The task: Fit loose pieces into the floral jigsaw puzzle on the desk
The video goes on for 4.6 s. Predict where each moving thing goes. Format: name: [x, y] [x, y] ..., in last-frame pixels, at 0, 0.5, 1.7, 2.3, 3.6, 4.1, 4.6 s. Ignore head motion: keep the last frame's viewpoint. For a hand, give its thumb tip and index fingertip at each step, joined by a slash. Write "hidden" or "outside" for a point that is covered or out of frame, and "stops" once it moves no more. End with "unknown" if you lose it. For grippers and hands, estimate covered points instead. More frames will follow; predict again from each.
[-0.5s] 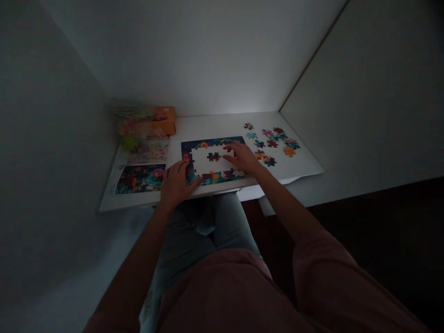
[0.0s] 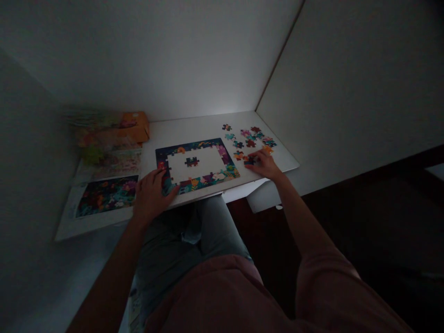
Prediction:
dark red puzzle piece: [250, 143] [250, 144] [240, 141] hidden [221, 154] [222, 155] [218, 158]
left hand: [174, 185]/[167, 170] [174, 185]/[168, 168] [177, 185]/[172, 166] [177, 186]/[171, 167] [180, 188]/[169, 171] stops
right hand: [247, 166]/[248, 158] [251, 147]/[253, 144] [231, 141]/[234, 135] unknown

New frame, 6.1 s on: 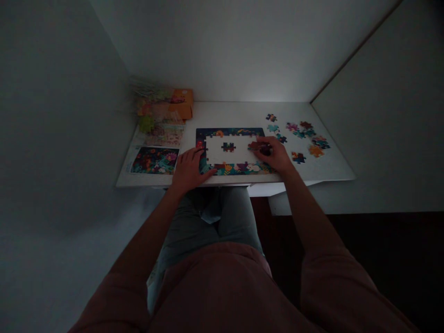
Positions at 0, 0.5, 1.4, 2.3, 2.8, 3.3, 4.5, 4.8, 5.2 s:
dark red puzzle piece: [255, 147] [254, 147] [256, 145] [258, 143] stops
left hand: [216, 169]/[212, 147] [216, 168]/[212, 148] [214, 168]/[208, 150] [215, 168]/[210, 149] [215, 168]/[209, 147] [216, 168]/[204, 146] [212, 166]/[207, 146] [209, 165]/[204, 146] [213, 166]/[203, 148]
right hand: [253, 154]/[257, 145] [252, 153]/[256, 149] [256, 152]/[259, 143] [257, 150]/[260, 141] [261, 145]/[266, 138] [261, 144]/[268, 139] [259, 146]/[266, 141] stops

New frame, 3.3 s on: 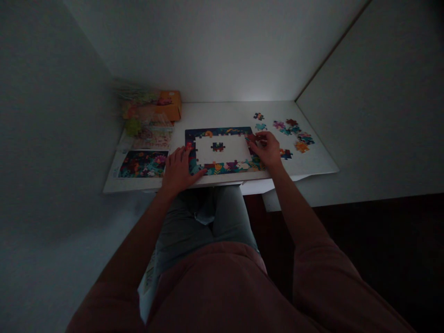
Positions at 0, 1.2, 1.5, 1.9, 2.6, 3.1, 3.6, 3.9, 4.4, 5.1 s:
dark red puzzle piece: [251, 139] [249, 140] [249, 140] [249, 141] [242, 138] [223, 141] [227, 146] [232, 151] stops
right hand: [249, 143]/[256, 138] [247, 145]/[253, 139] [246, 145]/[253, 140] [246, 145]/[253, 139] [240, 146]/[247, 135] [221, 149]/[227, 137] [228, 154]/[230, 142] [234, 158]/[233, 148] [238, 154]/[237, 145] [264, 148]/[266, 147]

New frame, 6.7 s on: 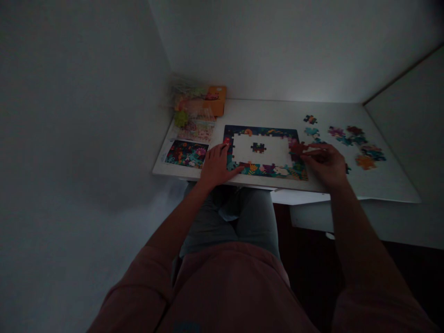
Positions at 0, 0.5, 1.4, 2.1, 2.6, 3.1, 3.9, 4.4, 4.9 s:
dark red puzzle piece: [298, 149] [303, 146] [307, 144] stops
right hand: [299, 160]/[307, 148] [308, 155]/[316, 150] [307, 152]/[315, 152] [309, 148]/[315, 150] stops

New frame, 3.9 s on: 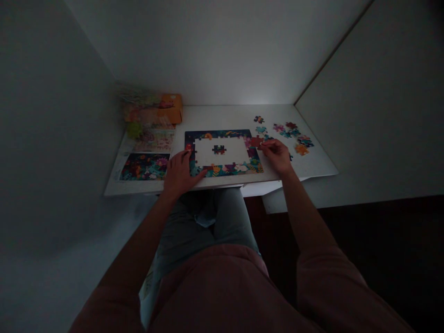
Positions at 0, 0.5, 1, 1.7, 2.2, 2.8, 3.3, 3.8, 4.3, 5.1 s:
dark teal multicolored puzzle piece: [219, 150] [219, 150] [219, 150] [219, 150] [219, 150] [217, 148] [187, 158] stops
left hand: [207, 169]/[196, 149] [207, 169]/[197, 147] [207, 169]/[196, 147] [207, 169]/[196, 148] [211, 161]/[203, 145] [215, 151]/[213, 146] [186, 163]/[183, 151] [186, 165]/[184, 158] [185, 164]/[186, 160] [185, 164]/[186, 162]

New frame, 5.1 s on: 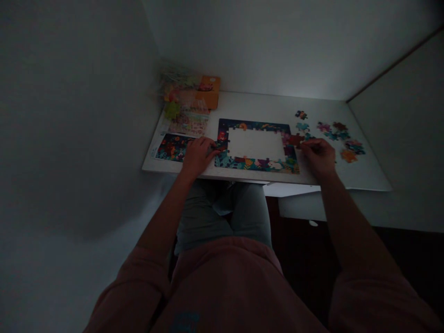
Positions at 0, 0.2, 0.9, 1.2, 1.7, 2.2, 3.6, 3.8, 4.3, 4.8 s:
dark teal multicolored puzzle piece: [219, 146] [219, 146] [218, 146] [216, 146] [216, 145] [219, 144] [230, 144] stops

